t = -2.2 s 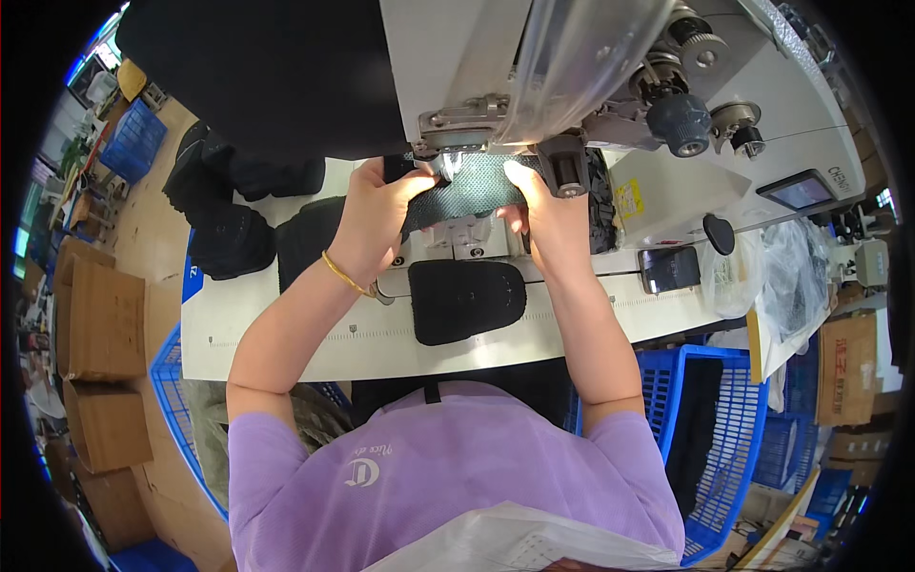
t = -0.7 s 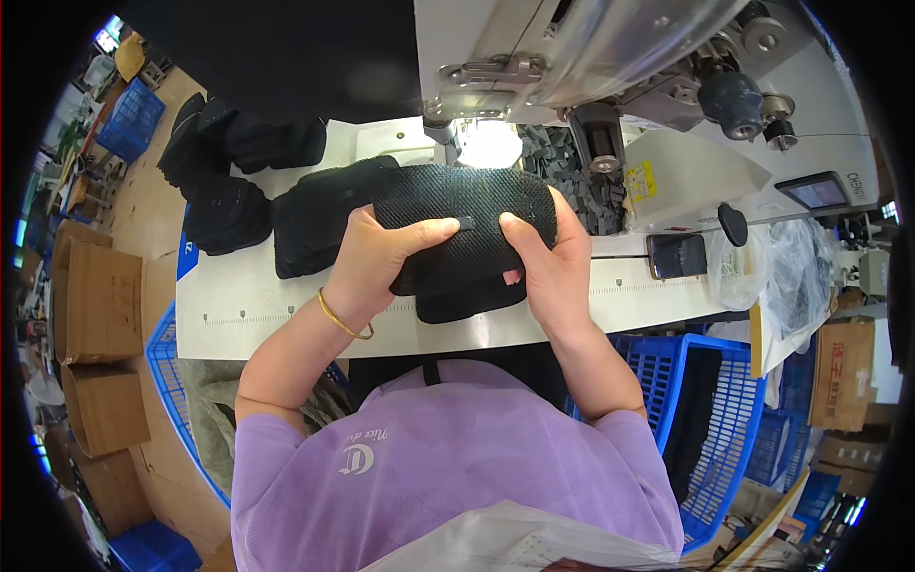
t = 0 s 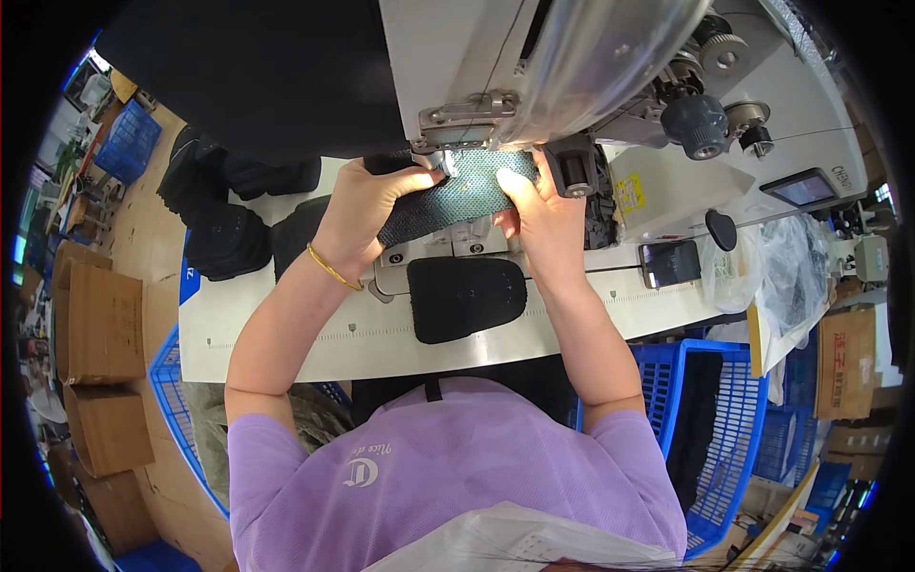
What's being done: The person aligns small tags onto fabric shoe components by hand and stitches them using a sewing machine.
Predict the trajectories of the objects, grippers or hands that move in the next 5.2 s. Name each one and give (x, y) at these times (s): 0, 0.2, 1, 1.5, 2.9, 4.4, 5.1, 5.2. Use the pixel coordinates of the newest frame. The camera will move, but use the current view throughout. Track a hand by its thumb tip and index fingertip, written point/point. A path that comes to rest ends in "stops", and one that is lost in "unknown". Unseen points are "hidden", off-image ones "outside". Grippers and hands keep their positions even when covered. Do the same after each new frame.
black mesh shoe tongue: (450, 192) (452, 191) (449, 192) (351, 221) (309, 233) stops
black mesh shoe tongue: (466, 296) (466, 296) (466, 296) (466, 296) (457, 293) (461, 195) stops
small gray tag: (446, 172) (446, 172) (383, 201) (352, 217) (352, 242) hidden hidden hidden
small gray tag: hidden hidden hidden hidden (470, 274) (449, 173) (445, 175) (441, 173)
left hand: (432, 174)/(430, 166) (431, 175)/(429, 168) (372, 149)/(404, 145) (335, 198)/(325, 176) (413, 258)/(419, 259) (431, 177)/(434, 168) (425, 171)/(431, 170) (412, 161)/(421, 159)
right hand: (509, 180)/(506, 152) (508, 181)/(504, 154) (513, 171)/(506, 151) (565, 195)/(572, 187) (483, 277)/(479, 274) (515, 156)/(511, 148) (518, 162)/(510, 151) (520, 162)/(510, 152)

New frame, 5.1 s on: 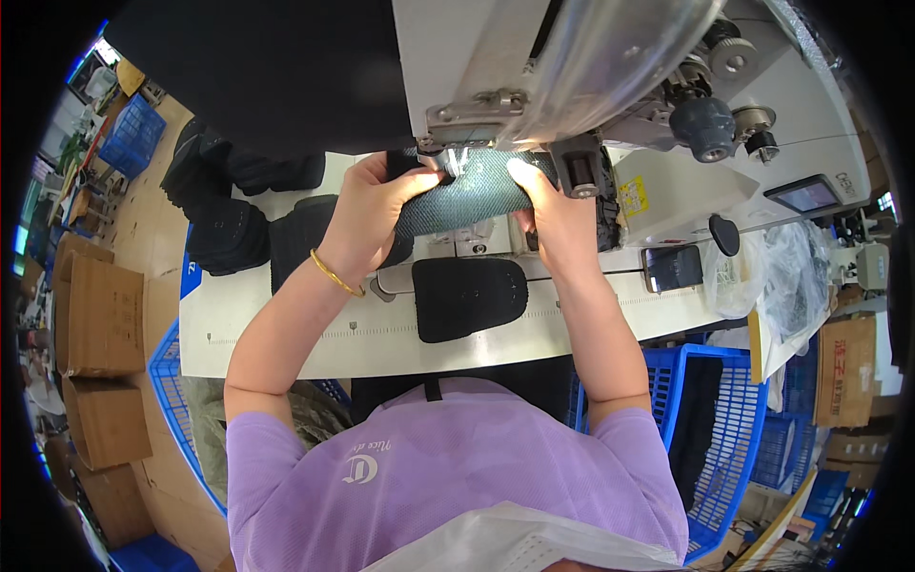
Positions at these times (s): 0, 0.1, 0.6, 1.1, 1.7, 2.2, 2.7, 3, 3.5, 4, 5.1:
black mesh shoe tongue: (466, 193) (466, 189) (465, 209) (463, 238) (454, 194) (453, 189) (451, 190) (352, 190) (344, 224) stops
small gray tag: (449, 174) (446, 172) (446, 197) (463, 234) (451, 174) hidden hidden hidden (343, 217) stops
left hand: (429, 170)/(436, 169) (416, 159)/(426, 158) (434, 204)/(440, 179) (454, 235)/(455, 214) (437, 175)/(435, 165) (431, 170)/(434, 166) (359, 141)/(402, 142) (335, 177)/(330, 159) (456, 305)/(446, 266) (459, 301)/(461, 264) (451, 300)/(456, 274)
right hand: (523, 163)/(515, 152) (525, 163)/(515, 153) (524, 180)/(516, 165) (508, 221)/(507, 191) (510, 190)/(504, 156) (506, 185)/(500, 157) (510, 179)/(501, 160) (565, 195)/(567, 193) (545, 210)/(548, 202) (571, 191)/(576, 193) (507, 266)/(502, 257)

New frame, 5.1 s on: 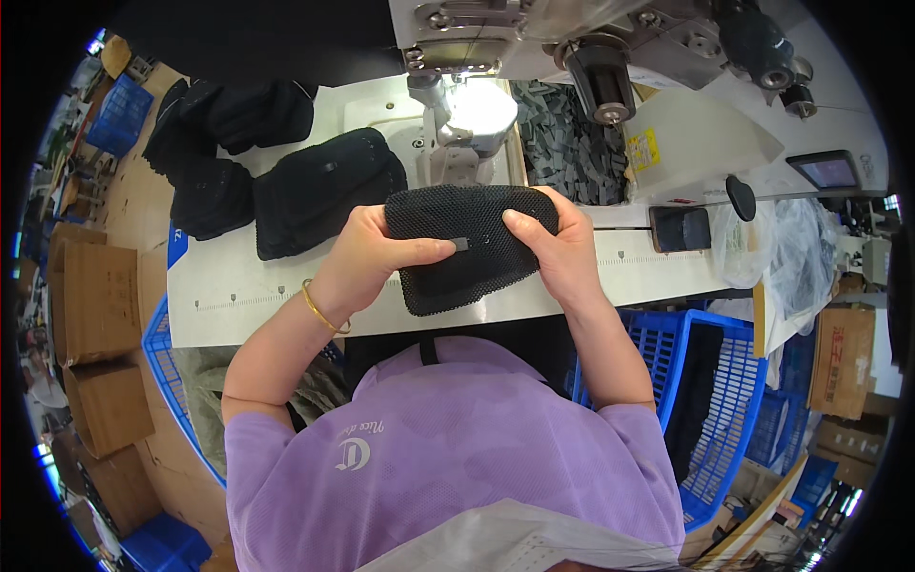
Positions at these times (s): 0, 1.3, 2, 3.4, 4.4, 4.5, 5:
black mesh shoe tongue: (469, 239) (459, 130) (464, 135) (451, 137) (354, 140) (340, 163) (336, 175)
small gray tag: (460, 245) (445, 113) (450, 117) (447, 118) hidden hidden (337, 171)
left hand: (447, 250)/(452, 223) (425, 110)/(434, 102) (432, 121)/(442, 103) (435, 114)/(430, 105) (340, 129)/(337, 109) (319, 142)/(306, 118) (450, 250)/(440, 204)
right hand: (509, 214)/(504, 206) (518, 96)/(522, 101) (517, 99)/(516, 88) (512, 127)/(512, 95) (564, 150)/(565, 141) (556, 151)/(559, 138) (526, 190)/(522, 183)

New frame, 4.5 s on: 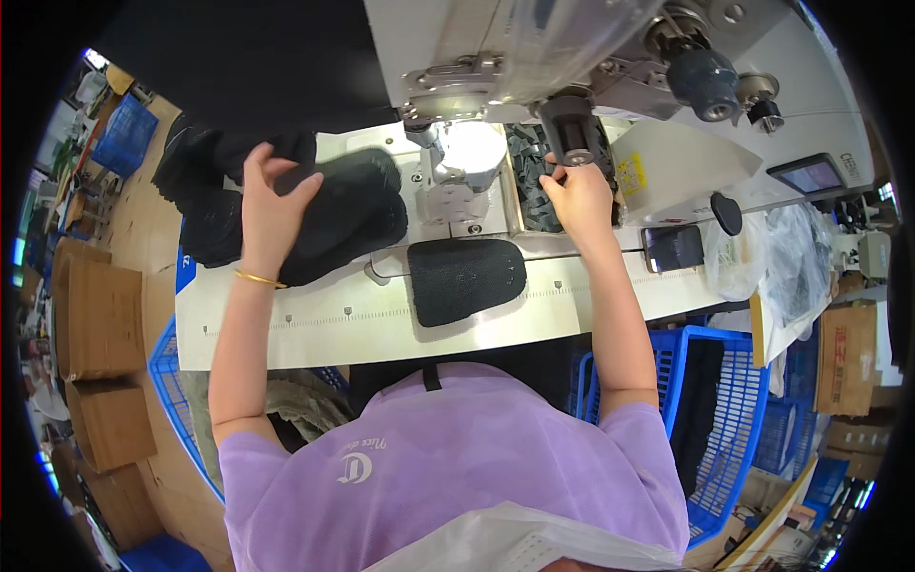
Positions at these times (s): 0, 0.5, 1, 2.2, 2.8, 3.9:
black mesh shoe tongue: (343, 197) (294, 210) stops
black mesh shoe tongue: (466, 279) (466, 279) (462, 281) (459, 253) (455, 176) (457, 167)
small gray tag: hidden hidden (472, 262) (450, 251) (447, 163) (436, 153)
left hand: (323, 178)/(311, 154) (449, 280)/(439, 236) (448, 281)/(442, 252) (434, 252)/(437, 231) (429, 162)/(432, 149) (405, 148)/(419, 143)
right hand: (548, 180)/(551, 168) (520, 220)/(516, 214) (480, 267)/(472, 263) (503, 228)/(496, 220) (512, 137)/(508, 135) (516, 129)/(512, 134)

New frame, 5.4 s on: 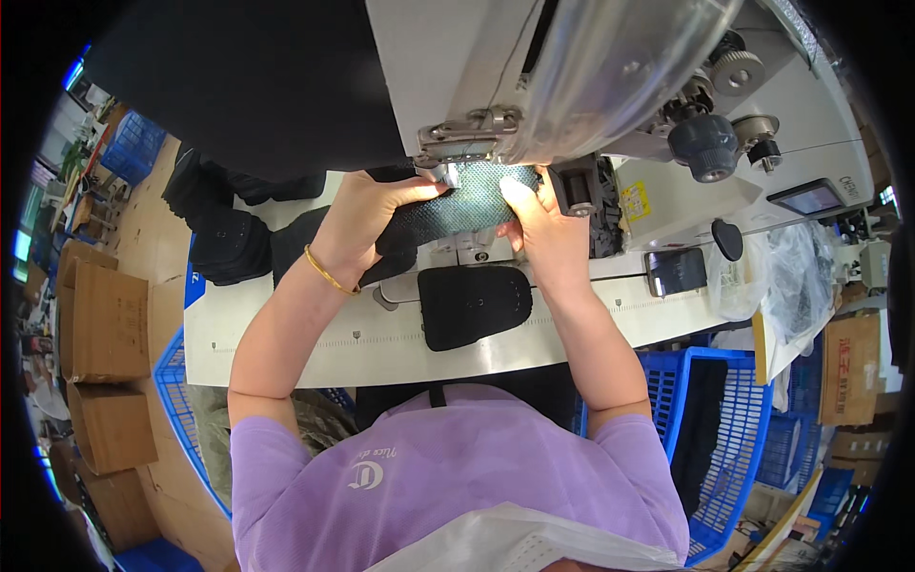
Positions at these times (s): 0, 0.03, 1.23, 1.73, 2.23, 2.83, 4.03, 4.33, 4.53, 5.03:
black mesh shoe tongue: (455, 204) (456, 205) (346, 226) stops
black mesh shoe tongue: (475, 305) (475, 305) (475, 305) (475, 305) (463, 299) (465, 306) (454, 288) (457, 287) (455, 297) (465, 300)
small gray tag: (449, 184) (450, 185) hidden (345, 222) stops
small gray tag: hidden hidden hidden hidden (468, 293) (467, 295) (454, 299) (458, 295) (448, 295) (454, 301)
left hand: (437, 183)/(438, 179) (437, 182)/(438, 177) (416, 272)/(409, 235) (457, 313)/(448, 272) (451, 298)/(436, 253) (452, 300)/(452, 288) (442, 300)/(440, 281) (447, 304)/(445, 284) (433, 297)/(431, 279) (440, 304)/(443, 284)
right hand: (513, 188)/(508, 165) (513, 188)/(507, 166) (555, 206)/(563, 203) (572, 195)/(570, 193) (480, 296)/(473, 291) (494, 288)/(497, 276) (471, 305)/(480, 300) (479, 300)/(487, 280) (500, 279)/(496, 260) (495, 298)/(491, 294)

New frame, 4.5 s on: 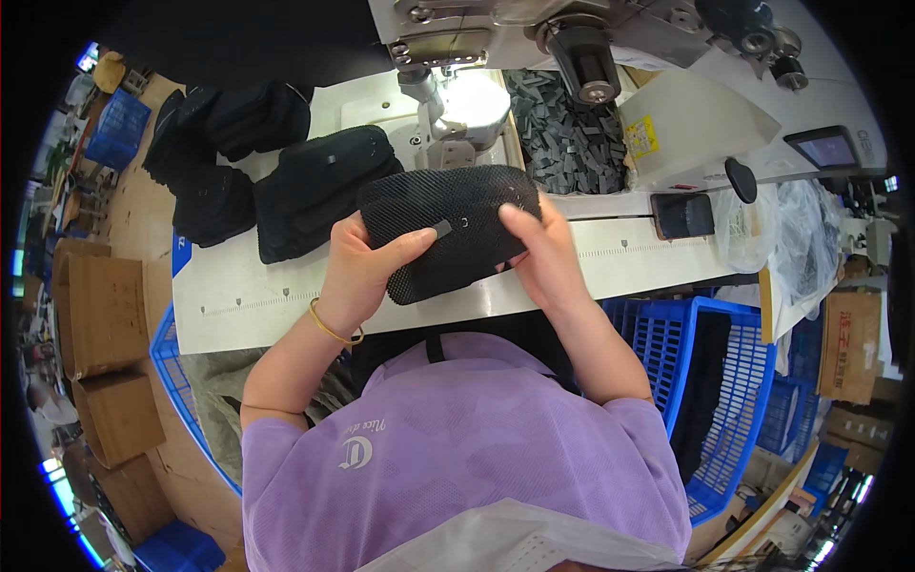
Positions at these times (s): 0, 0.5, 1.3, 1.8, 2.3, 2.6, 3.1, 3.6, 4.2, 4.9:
black mesh shoe tongue: (449, 227) (459, 231) (460, 127) (461, 123) (462, 125) (459, 143) (459, 167) (447, 130) (444, 130) (348, 127)
small gray tag: (442, 229) (447, 235) (441, 113) (438, 112) (437, 128) (437, 138) (461, 165) (440, 112) hidden hidden
left hand: (425, 231)/(422, 213) (433, 239)/(436, 218) (425, 102)/(432, 98) (418, 97)/(428, 91) (392, 104)/(405, 94) (429, 136)/(435, 117) (444, 165)/(447, 142) (423, 111)/(422, 102) (413, 104)/(414, 96) (333, 110)/(324, 103)
right hand: (498, 211)/(493, 192) (493, 231)/(489, 229) (507, 112)/(500, 101) (501, 116)/(497, 106) (516, 103)/(508, 96) (505, 125)/(502, 109) (501, 159)/(498, 130) (508, 118)/(501, 89) (506, 111)/(501, 97) (581, 143)/(583, 141)

